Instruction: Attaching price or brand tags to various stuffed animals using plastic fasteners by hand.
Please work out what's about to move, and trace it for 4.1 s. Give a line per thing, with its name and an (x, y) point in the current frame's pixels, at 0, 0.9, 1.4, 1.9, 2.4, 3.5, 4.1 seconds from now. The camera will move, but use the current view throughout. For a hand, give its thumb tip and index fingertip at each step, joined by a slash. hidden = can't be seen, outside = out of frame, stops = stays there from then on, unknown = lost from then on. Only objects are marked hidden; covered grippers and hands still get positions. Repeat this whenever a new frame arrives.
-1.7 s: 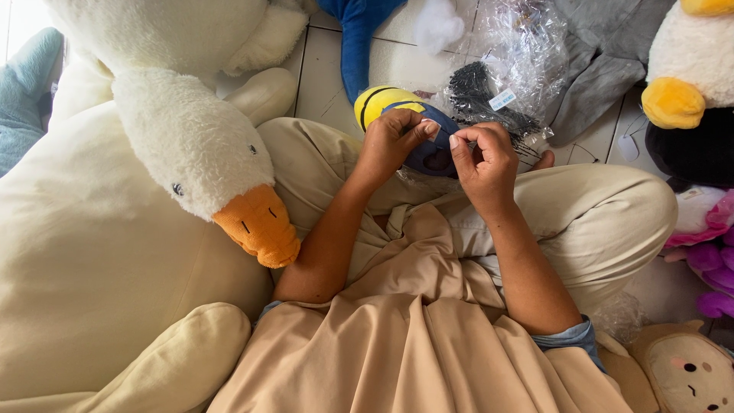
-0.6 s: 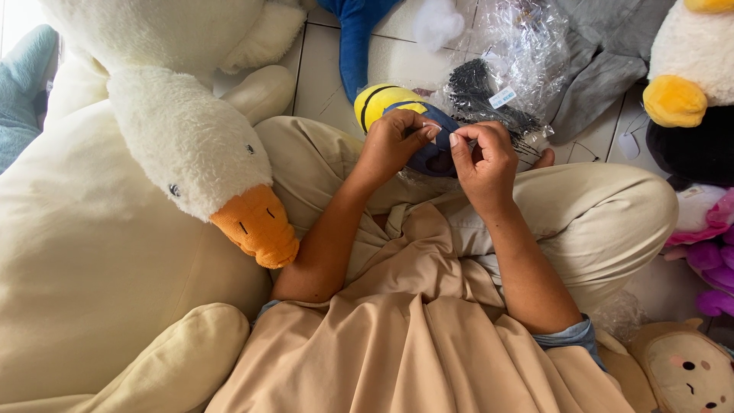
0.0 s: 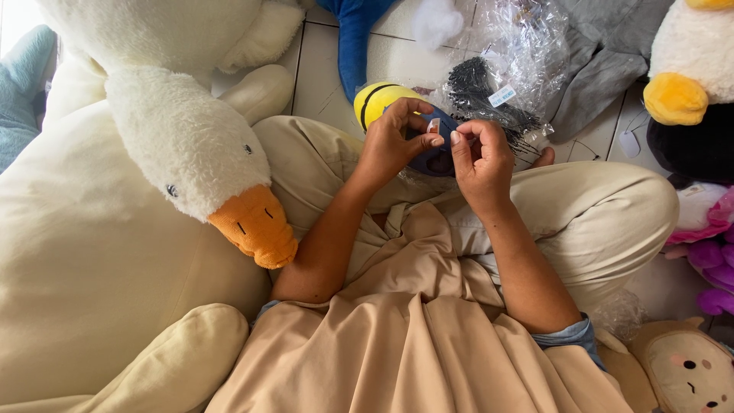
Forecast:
yellow and blue Minion plush: (411, 123) (410, 122) (422, 117) (402, 105) (415, 99) (413, 77) (436, 103)
left hand: (442, 141)/(429, 111) (435, 137)/(438, 116) (392, 98)/(394, 96) (336, 87)/(341, 83) (348, 95)/(348, 97) (380, 84)/(379, 83) (431, 118)/(426, 113)
right hand: (456, 132)/(459, 131) (449, 132)/(453, 136) (505, 110)/(495, 119) (506, 117)/(484, 112) (499, 117)/(491, 123) (499, 111)/(495, 113) (476, 120)/(480, 114)

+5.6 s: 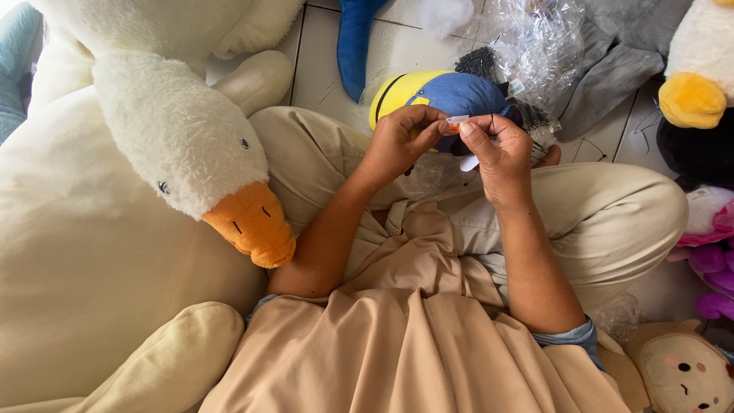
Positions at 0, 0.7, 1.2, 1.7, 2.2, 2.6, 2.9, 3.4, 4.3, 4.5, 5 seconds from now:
yellow and blue Minion plush: (436, 103) (438, 100) (444, 88) (415, 96) (430, 118) (459, 115) (459, 115) (440, 120) (455, 115) (453, 107) (434, 92)
white paper hang tag: (469, 163) (508, 146) (540, 147) (532, 137) hidden hidden hidden hidden hidden hidden hidden
thin black plastic loop fastener: hidden hidden hidden hidden (477, 109) (525, 90) (521, 88) (479, 114) (511, 92) (537, 96) (480, 119)
left hand: (443, 129)/(444, 122) (347, 74)/(365, 66) (394, 110)/(375, 61) (382, 84)/(352, 67) (413, 103)/(391, 63) (401, 105)/(413, 80) (406, 98)/(417, 86) (385, 94)/(402, 105) (456, 143)/(417, 77) (438, 112)/(407, 80) (420, 101)/(391, 72)
right hand: (460, 125)/(463, 125) (518, 114)/(519, 103) (559, 107)/(548, 107) (573, 110)/(561, 109) (477, 117)/(480, 110) (524, 101)/(521, 98) (526, 96)/(518, 96) (482, 115)/(484, 115) (511, 101)/(509, 102) (541, 102)/(535, 97) (487, 123)/(485, 116)

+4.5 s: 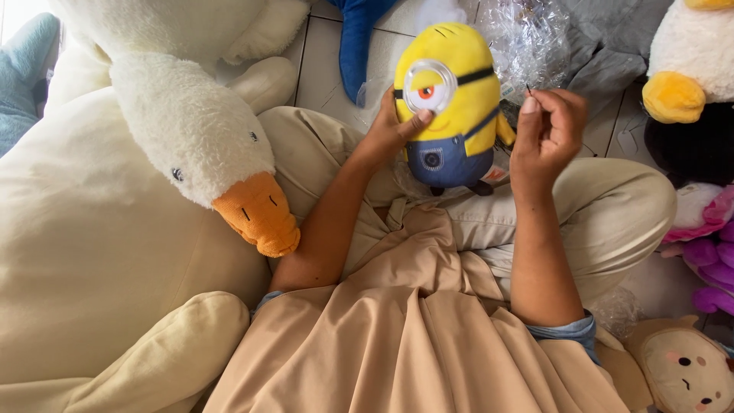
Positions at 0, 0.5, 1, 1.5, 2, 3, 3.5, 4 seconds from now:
yellow and blue Minion plush: (450, 108) (432, 94) (432, 93) (432, 97) (429, 100) (435, 96) stops
white paper hang tag: hidden hidden hidden hidden (459, 167) (469, 134) (474, 117) hidden
thin black plastic loop fastener: (529, 92) (475, 116) (475, 119) (469, 125) (461, 120) (441, 102) (463, 108) (461, 99)
left hand: (435, 111)/(405, 83) (418, 100)/(390, 75) (416, 108)/(393, 74) (421, 116)/(398, 77) (417, 109)/(370, 73) (430, 92)/(434, 92) (445, 94)/(447, 83) (447, 92)/(452, 87)
right hand: (533, 97)/(527, 93) (482, 119)/(480, 113) (486, 125)/(484, 122) (471, 131)/(473, 128) (464, 126)/(464, 125) (456, 120)/(449, 108) (488, 110)/(484, 100) (472, 89)/(468, 84)

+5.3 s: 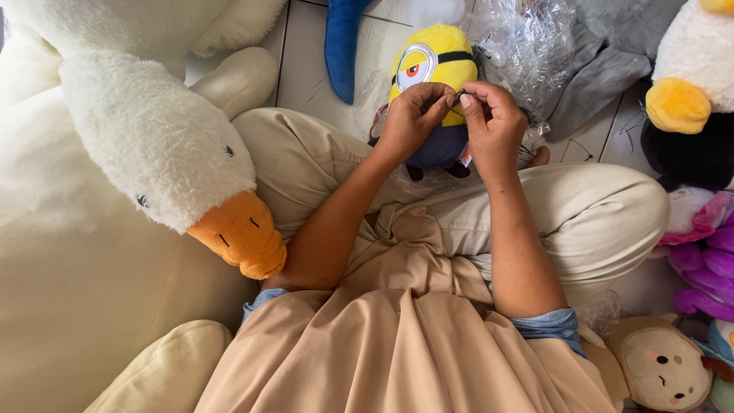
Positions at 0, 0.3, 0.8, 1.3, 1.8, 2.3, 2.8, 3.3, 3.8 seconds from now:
left hand: (447, 100)/(450, 99) (448, 100)/(451, 100) (448, 99)/(451, 101) (450, 100)/(450, 102) (449, 100)/(450, 102) (448, 100)/(451, 102) (447, 102)/(448, 104) (444, 102)/(448, 103) (426, 81)/(416, 54)
right hand: (463, 93)/(464, 87) (465, 93)/(465, 86) (465, 94)/(464, 89) (465, 92)/(465, 88) (466, 94)/(464, 89) (468, 93)/(464, 94) (461, 97)/(461, 100) (458, 100)/(457, 101) (473, 88)/(486, 71)

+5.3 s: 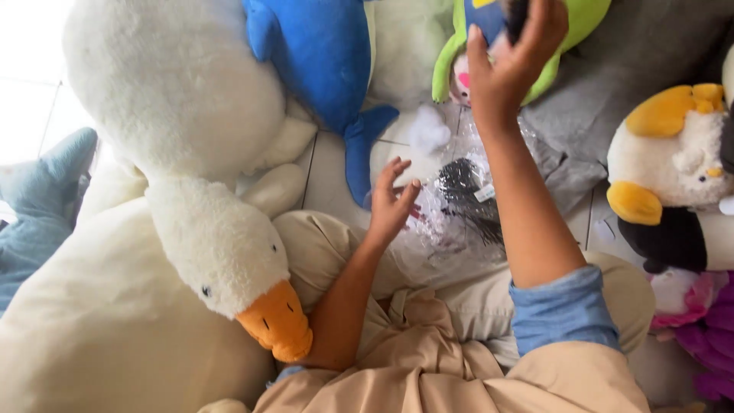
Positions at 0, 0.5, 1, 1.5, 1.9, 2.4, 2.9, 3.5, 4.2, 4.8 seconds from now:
yellow and blue Minion plush: (493, 16) outside (63, 261) (63, 261) (63, 261) (63, 261) hidden hidden hidden hidden
beige round-headed plush doll: outside outside outside outside (467, 127) (443, 152) (343, 187) (427, 208) (423, 219) (412, 222)
left hand: (419, 182)/(408, 162) (415, 182)/(409, 168) (278, 187)/(272, 176) (409, 157)/(411, 140) (410, 174)/(405, 158) (418, 198)/(376, 138) (306, 199)/(282, 176) (412, 217)/(370, 172) (377, 193)/(374, 188) (345, 188)/(372, 173)
right hand: (475, 34)/outside (414, 51)/(410, 17) (314, 132)/(307, 121) (483, 99)/(501, 90) (467, 113)/(499, 95) (486, 177)/(517, 119) (359, 206)/(399, 131) (436, 225)/(466, 193) (438, 240)/(469, 187) (424, 307)/(428, 231)

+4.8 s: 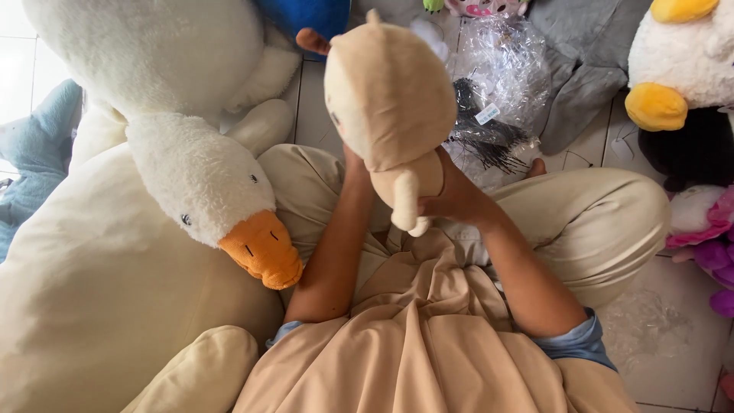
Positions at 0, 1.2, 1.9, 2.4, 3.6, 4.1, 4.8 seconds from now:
beige round-headed plush doll: (390, 115) (349, 101) (352, 96) (402, 80) stops
clear plastic bag of tags: (197, 64) (197, 64) (452, 139) (456, 155) (447, 149) (442, 154) (427, 161)
left hand: (324, 96)/(357, 87) (349, 134)/(337, 113) (354, 136)/(299, 111) (422, 178)/(424, 171) (431, 184)/(419, 167) (402, 166)/(409, 146) (398, 133)/(403, 128)
right hand: (413, 214)/(417, 140) (452, 155)/(442, 150) (502, 102)/(502, 110) (479, 134)/(501, 92) (457, 164)/(458, 120) (462, 157)/(478, 97) (458, 152)/(443, 134)

